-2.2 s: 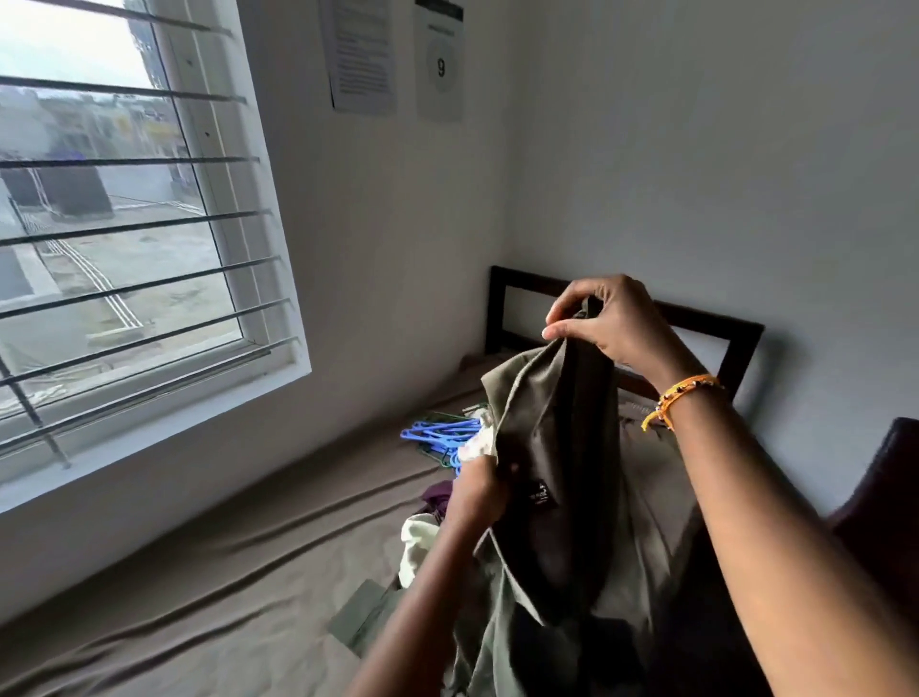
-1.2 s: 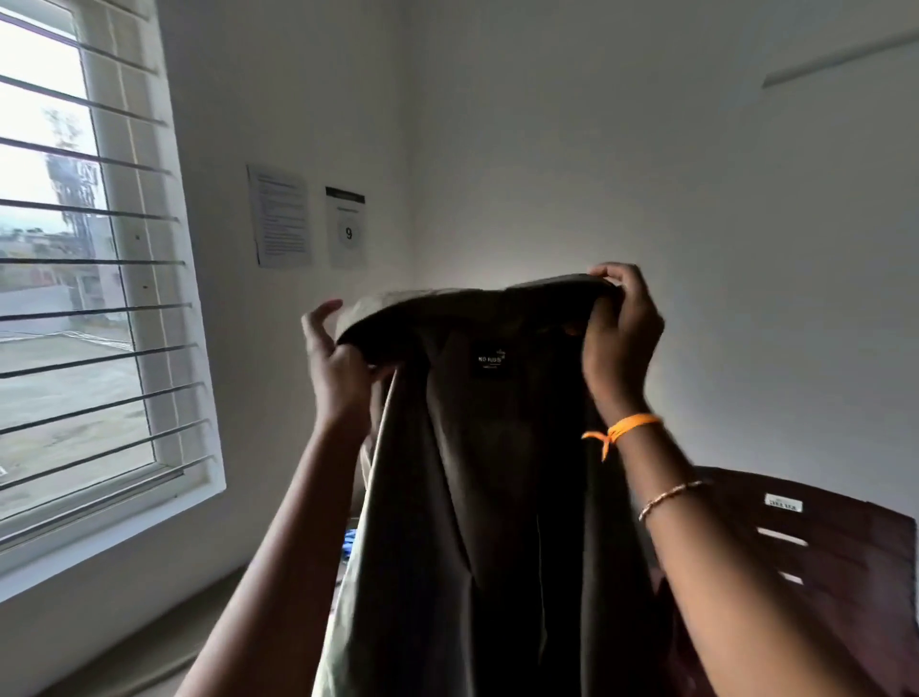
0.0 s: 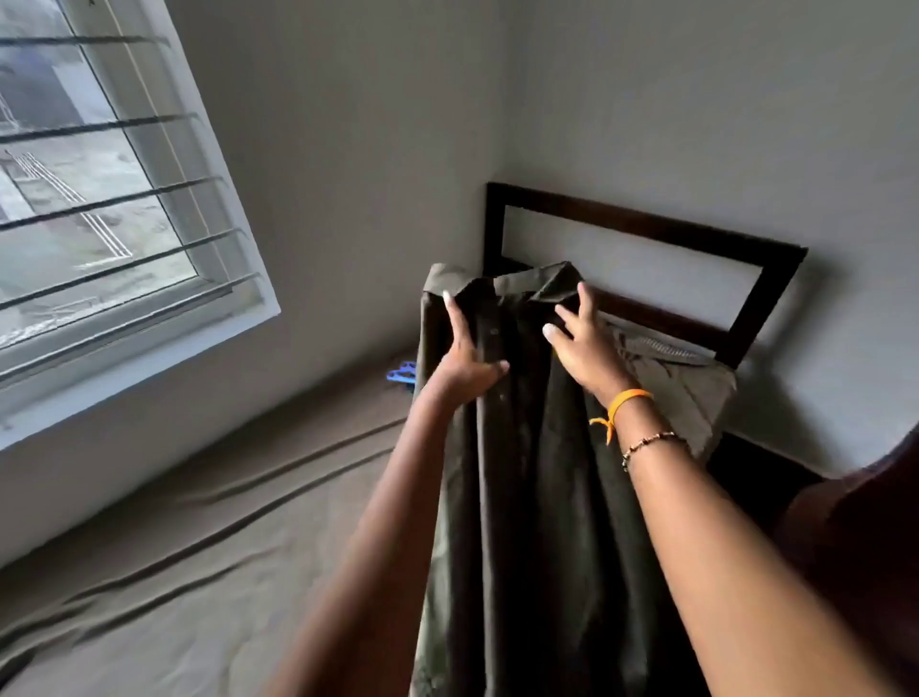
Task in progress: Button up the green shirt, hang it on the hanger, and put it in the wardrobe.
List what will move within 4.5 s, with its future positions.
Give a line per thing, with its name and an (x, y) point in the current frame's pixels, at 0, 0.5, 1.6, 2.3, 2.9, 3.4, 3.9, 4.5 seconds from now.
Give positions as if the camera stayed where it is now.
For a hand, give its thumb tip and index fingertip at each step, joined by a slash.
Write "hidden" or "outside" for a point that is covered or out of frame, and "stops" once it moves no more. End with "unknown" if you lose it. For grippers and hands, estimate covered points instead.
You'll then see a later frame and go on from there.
olive green button-up shirt: (524, 489) (495, 520) (499, 494) stops
left hand: (513, 367)/(450, 299) (488, 541)/(497, 540) (468, 467)/(464, 471) (485, 453)/(482, 451) (483, 459)/(481, 452) (486, 457)/(487, 453) (474, 458)/(475, 454) (479, 503)/(470, 504)
right hand: (545, 329)/(569, 289) (525, 515)/(511, 510) (518, 457)/(518, 451) (489, 452)/(500, 443) (496, 452)/(503, 443) (491, 459)/(502, 443) (517, 458)/(522, 444) (521, 488)/(523, 496)

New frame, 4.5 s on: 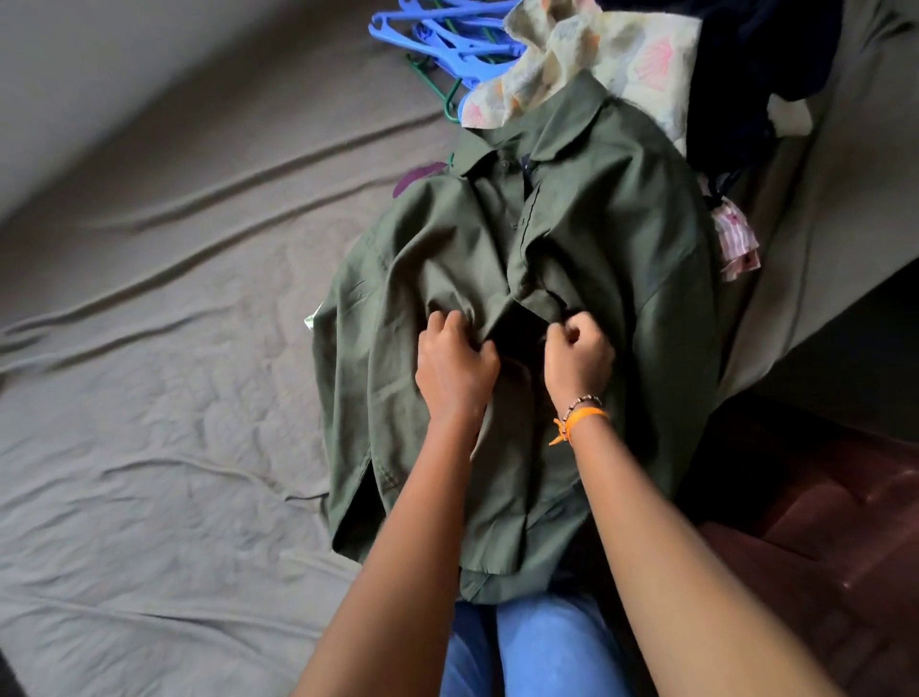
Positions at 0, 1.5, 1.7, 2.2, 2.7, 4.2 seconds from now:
olive green button-up shirt: (514, 331) (520, 352) (524, 355) (526, 358) (527, 353) (535, 321)
left hand: (482, 341)/(467, 340) (520, 378)/(520, 376) (524, 379)/(526, 378) (533, 388)/(537, 397) (542, 389)/(542, 403) (541, 322)/(543, 322)
right hand: (559, 325)/(558, 337) (536, 379)/(538, 391) (534, 398)/(534, 389) (545, 398)/(541, 397) (538, 392)/(544, 393) (558, 326)/(578, 317)

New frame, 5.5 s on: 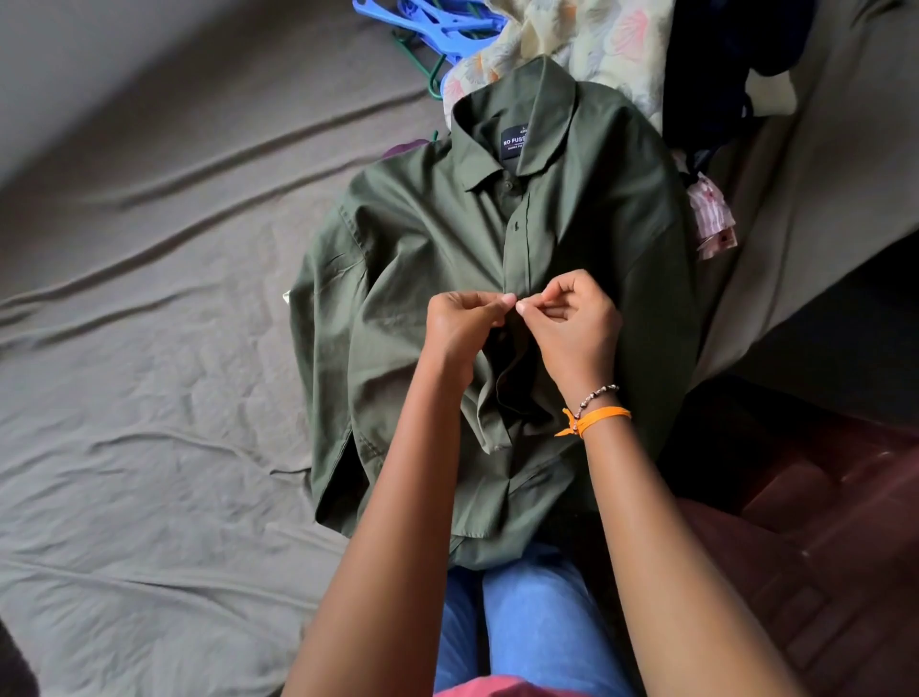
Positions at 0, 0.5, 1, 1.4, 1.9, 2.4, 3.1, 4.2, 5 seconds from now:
olive green button-up shirt: (500, 295) (501, 300) (497, 325) (484, 361) (484, 359) (480, 374) (480, 371) (476, 382) (482, 385)
left hand: (513, 299)/(512, 308) (507, 365)/(480, 399) (445, 424)/(442, 433) (440, 417)/(419, 417) (405, 478)/(402, 454) (475, 472)/(461, 490) (476, 472)/(476, 480) (483, 489)/(482, 498) (492, 483)/(492, 500)
right hand: (524, 304)/(544, 299) (581, 379)/(581, 362) (584, 415)/(569, 418) (573, 411)/(630, 408) (512, 431)/(537, 419) (579, 466)/(579, 461) (550, 480)/(558, 464) (495, 490)/(487, 497) (501, 489)/(495, 495)

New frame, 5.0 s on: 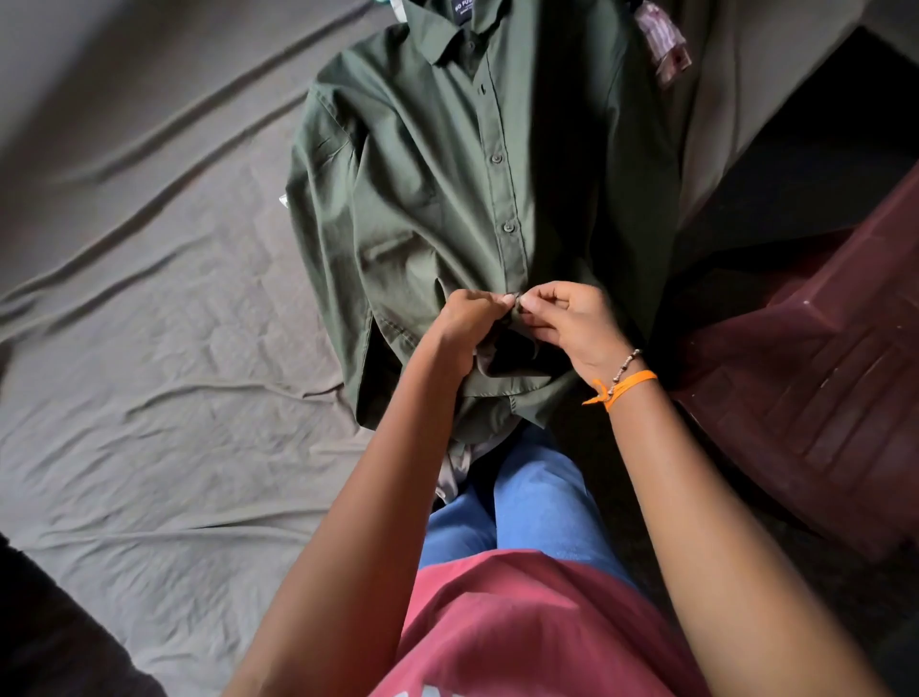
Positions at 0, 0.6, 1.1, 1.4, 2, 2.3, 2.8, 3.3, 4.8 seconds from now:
olive green button-up shirt: (485, 201) (485, 213) (476, 224) (475, 241) (472, 245) (470, 247) (474, 244) (472, 253) (477, 319)
left hand: (513, 302)/(517, 309) (522, 369)/(488, 362) (470, 349)/(489, 342) (501, 358)/(503, 368) (504, 370)/(508, 389) (501, 362)/(516, 385) (509, 374)/(511, 390) (496, 378)/(502, 394) (506, 464)/(511, 498)
right hand: (523, 303)/(519, 304) (556, 341)/(551, 327) (578, 310)/(576, 304) (536, 363)/(536, 362) (507, 379)/(515, 376) (516, 377)/(507, 376) (512, 379)/(513, 381) (505, 439)/(520, 416) (518, 478)/(527, 467)

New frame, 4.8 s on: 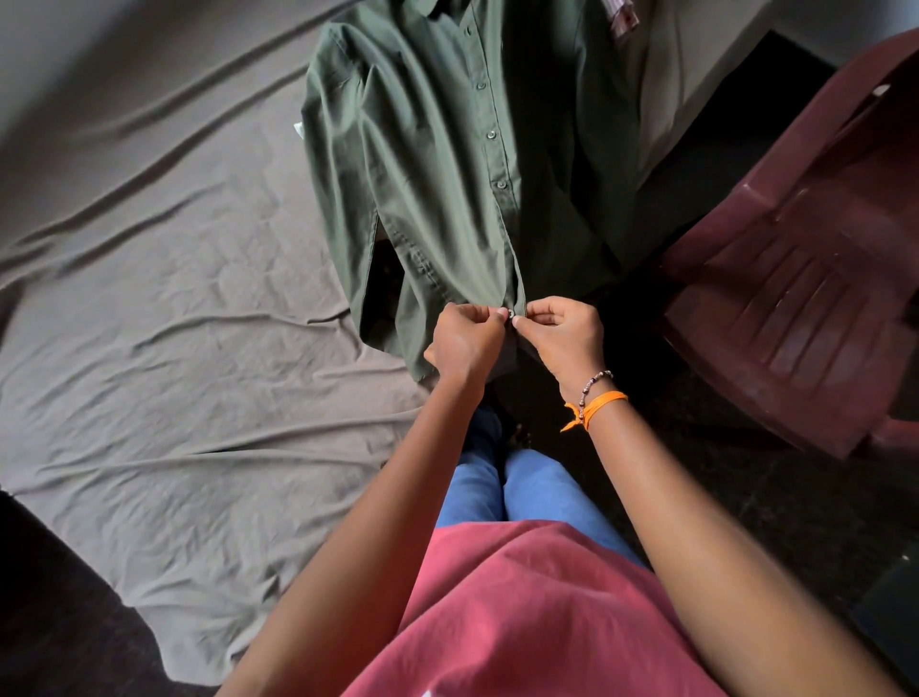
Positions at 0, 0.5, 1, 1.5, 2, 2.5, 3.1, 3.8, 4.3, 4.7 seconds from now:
olive green button-up shirt: (474, 165) (473, 169) (471, 175) (469, 177) (471, 125) (467, 122) (462, 58) stops
left hand: (502, 306)/(507, 326) (503, 316)/(504, 323) (497, 323)/(500, 326) (497, 318)/(499, 327) (486, 259)/(491, 256) (475, 113)/(485, 114) outside (433, 4)/outside (432, 1)/outside outside
right hand: (513, 319)/(520, 312) (506, 323)/(511, 318) (502, 328)/(510, 318) (504, 327)/(503, 320) (499, 259)/(488, 266) (499, 105)/(486, 111) outside outside outside outside

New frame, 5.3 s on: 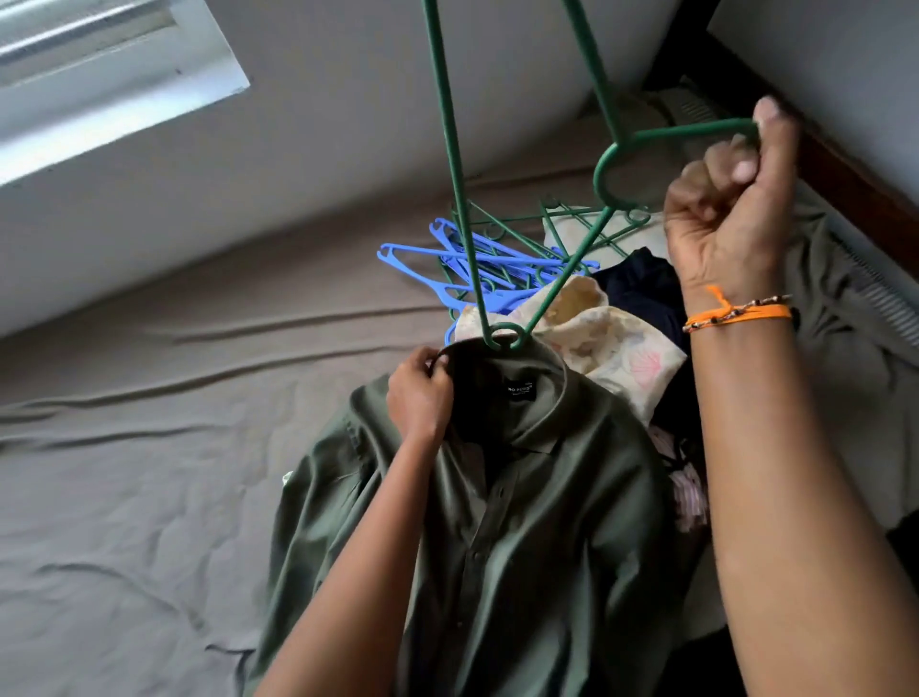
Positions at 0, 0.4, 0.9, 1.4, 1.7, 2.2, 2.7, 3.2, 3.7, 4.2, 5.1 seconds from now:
olive green button-up shirt: (481, 532) (479, 567) (486, 586) (470, 565) (475, 562) (477, 554) (479, 543) (476, 550) (476, 553) (478, 556) (481, 539)
green plastic hanger: (553, 151) (501, 343) (529, 390) (527, 365) stops
left hand: (441, 356)/(442, 353) (416, 354)/(421, 351) (374, 370)/(386, 358) (505, 571)/(467, 551) (467, 607)/(467, 593) (474, 500)/(492, 483) (499, 476)/(498, 483) (495, 480)/(496, 489) (492, 477)/(496, 486) (495, 484)/(498, 492) (477, 482)/(486, 470)
right hand: (750, 109)/(753, 176) (592, 252)/(626, 276) (570, 331)/(603, 355) (549, 436)/(545, 435) (498, 463)/(517, 470) (514, 495)/(522, 490) (513, 482)/(514, 482) (510, 482)/(512, 479) (505, 484)/(508, 482) (506, 486)/(503, 486) (487, 414)/(517, 416)

